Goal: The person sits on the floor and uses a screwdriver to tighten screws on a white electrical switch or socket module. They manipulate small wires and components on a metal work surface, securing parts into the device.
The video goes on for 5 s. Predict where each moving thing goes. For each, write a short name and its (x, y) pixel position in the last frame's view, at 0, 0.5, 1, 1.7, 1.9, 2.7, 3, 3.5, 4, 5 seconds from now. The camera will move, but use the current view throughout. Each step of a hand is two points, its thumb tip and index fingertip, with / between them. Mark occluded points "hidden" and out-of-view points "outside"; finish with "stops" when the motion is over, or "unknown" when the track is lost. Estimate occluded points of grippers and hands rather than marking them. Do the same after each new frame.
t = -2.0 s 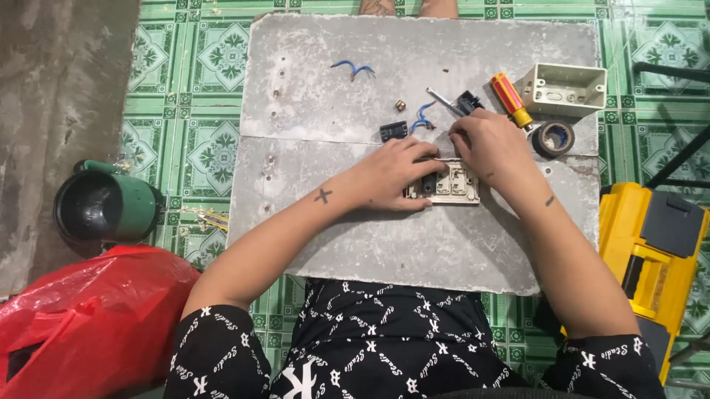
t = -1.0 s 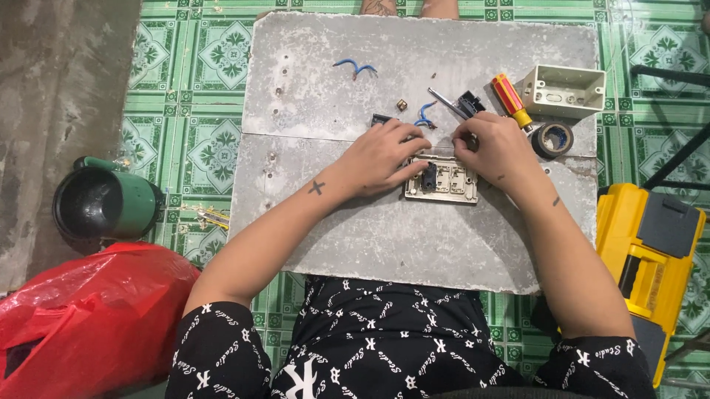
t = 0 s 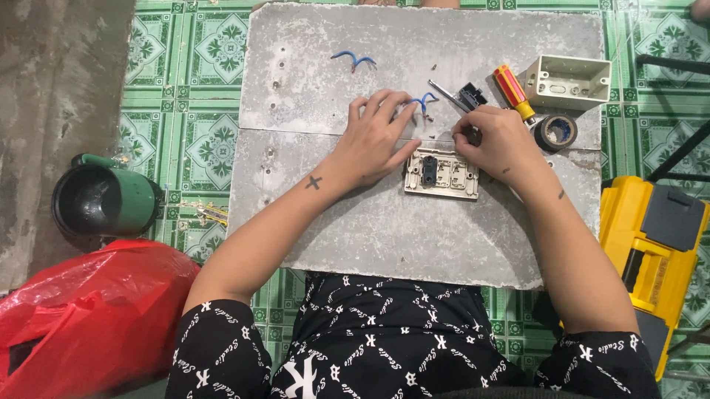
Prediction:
bent blue wire: (423, 101) (401, 82) stops
small metal screw: hidden (421, 125) (421, 125) (421, 125) (421, 125) (421, 125) (421, 124) (429, 143) (434, 146) (441, 151)
left hand: (420, 139)/(413, 103) (403, 125)/(393, 87) (408, 139)/(423, 120) (421, 139)/(423, 136) (418, 140)/(415, 140) (412, 140)/(409, 138) (413, 139)/(411, 135) (432, 143)/(431, 142) (431, 145)/(431, 147) (432, 190)/(437, 151)
right hand: (458, 142)/(459, 132) (456, 143)/(457, 132) (457, 140)/(452, 133) (453, 144)/(449, 135) (454, 144)/(449, 136) (452, 145)/(450, 136) (452, 144)/(448, 138) (450, 141)/(448, 135) (445, 138)/(442, 128) (445, 147)/(446, 147)

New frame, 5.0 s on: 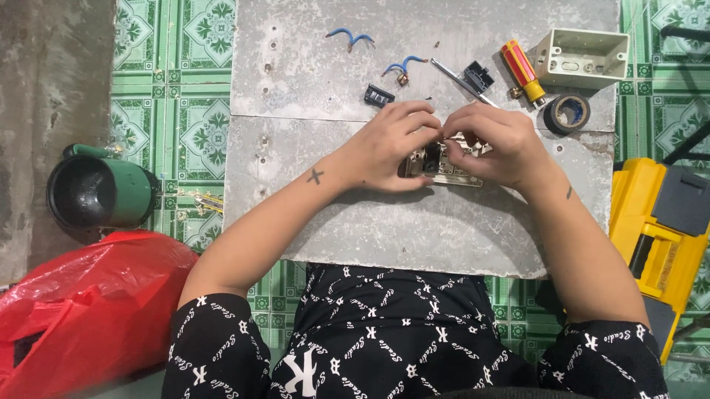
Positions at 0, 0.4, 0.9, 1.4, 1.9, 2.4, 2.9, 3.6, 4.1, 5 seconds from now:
left hand: (433, 179)/(438, 138) (423, 177)/(438, 133) (430, 176)/(442, 127) (431, 177)/(442, 126) (430, 162)/(441, 128) stops
right hand: (446, 135)/(448, 134) (449, 140)/(446, 140) (453, 155)/(451, 147) (454, 155)/(451, 147) (455, 155)/(451, 148) (455, 154)/(450, 148) (450, 162)/(450, 156) stops

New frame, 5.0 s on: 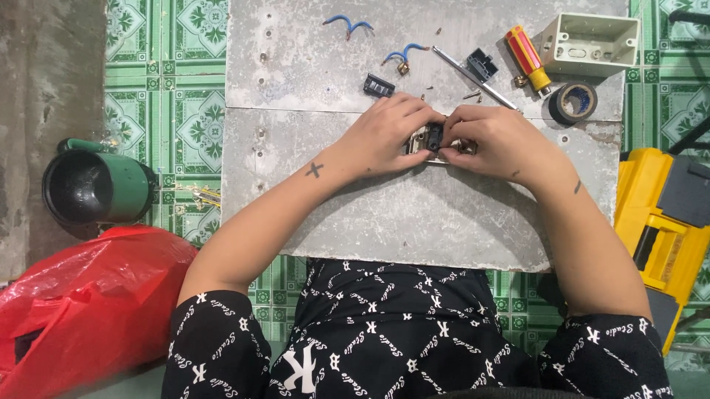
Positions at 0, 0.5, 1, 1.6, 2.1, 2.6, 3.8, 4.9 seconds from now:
metal screwdriver shaft: (477, 80) (477, 80) (477, 80) (476, 82) (473, 92) (470, 87) (474, 136) (463, 132)
right hand: (450, 154)/(455, 149) (454, 149)/(449, 146) (474, 109)/(466, 107) (505, 103)/(508, 92) (503, 106)/(510, 102) (499, 102)/(499, 88) (487, 135)/(481, 127) (481, 115)/(481, 93)

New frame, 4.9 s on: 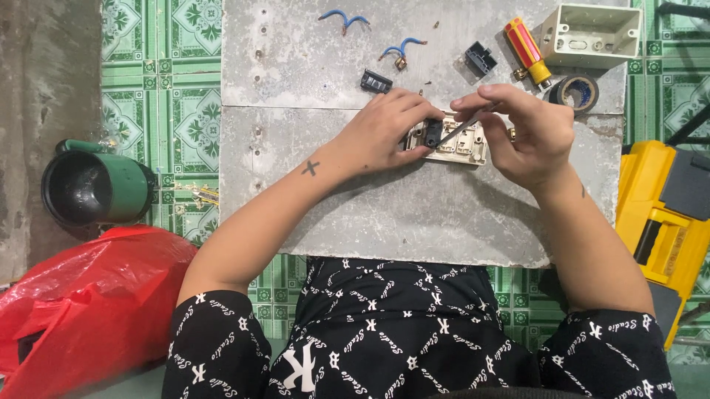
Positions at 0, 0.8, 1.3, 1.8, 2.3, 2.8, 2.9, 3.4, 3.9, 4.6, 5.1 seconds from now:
right hand: (484, 107)/(484, 84) (470, 122)/(474, 81) (452, 136)/(455, 126) (458, 132)/(451, 119) (452, 136)/(453, 131) (453, 136)/(452, 130) (449, 139)/(452, 131) (461, 133)/(450, 129) (447, 140)/(452, 131) (449, 138)/(449, 135) (454, 138)/(449, 134)

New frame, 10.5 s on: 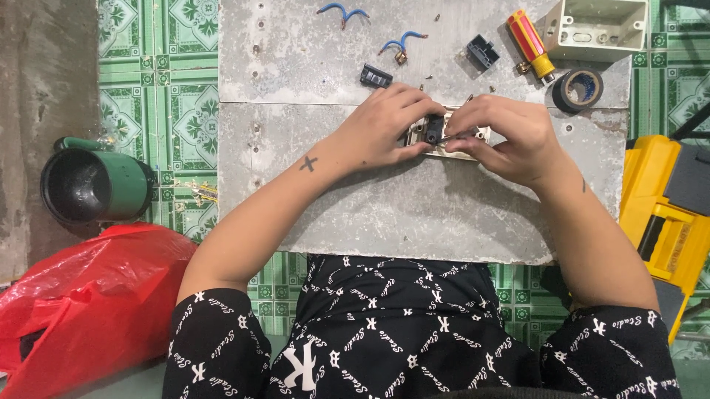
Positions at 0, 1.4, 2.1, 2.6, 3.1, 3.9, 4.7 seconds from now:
metal screwdriver shaft: (459, 135) (459, 136) (461, 134) (457, 128) (467, 141) (472, 137) (474, 128)
right hand: (445, 139)/(448, 133) (445, 139)/(449, 136) (444, 140)/(446, 134) (453, 129)/(444, 124) (443, 143)/(461, 141) (450, 138)/(472, 135) (454, 125)/(471, 124)

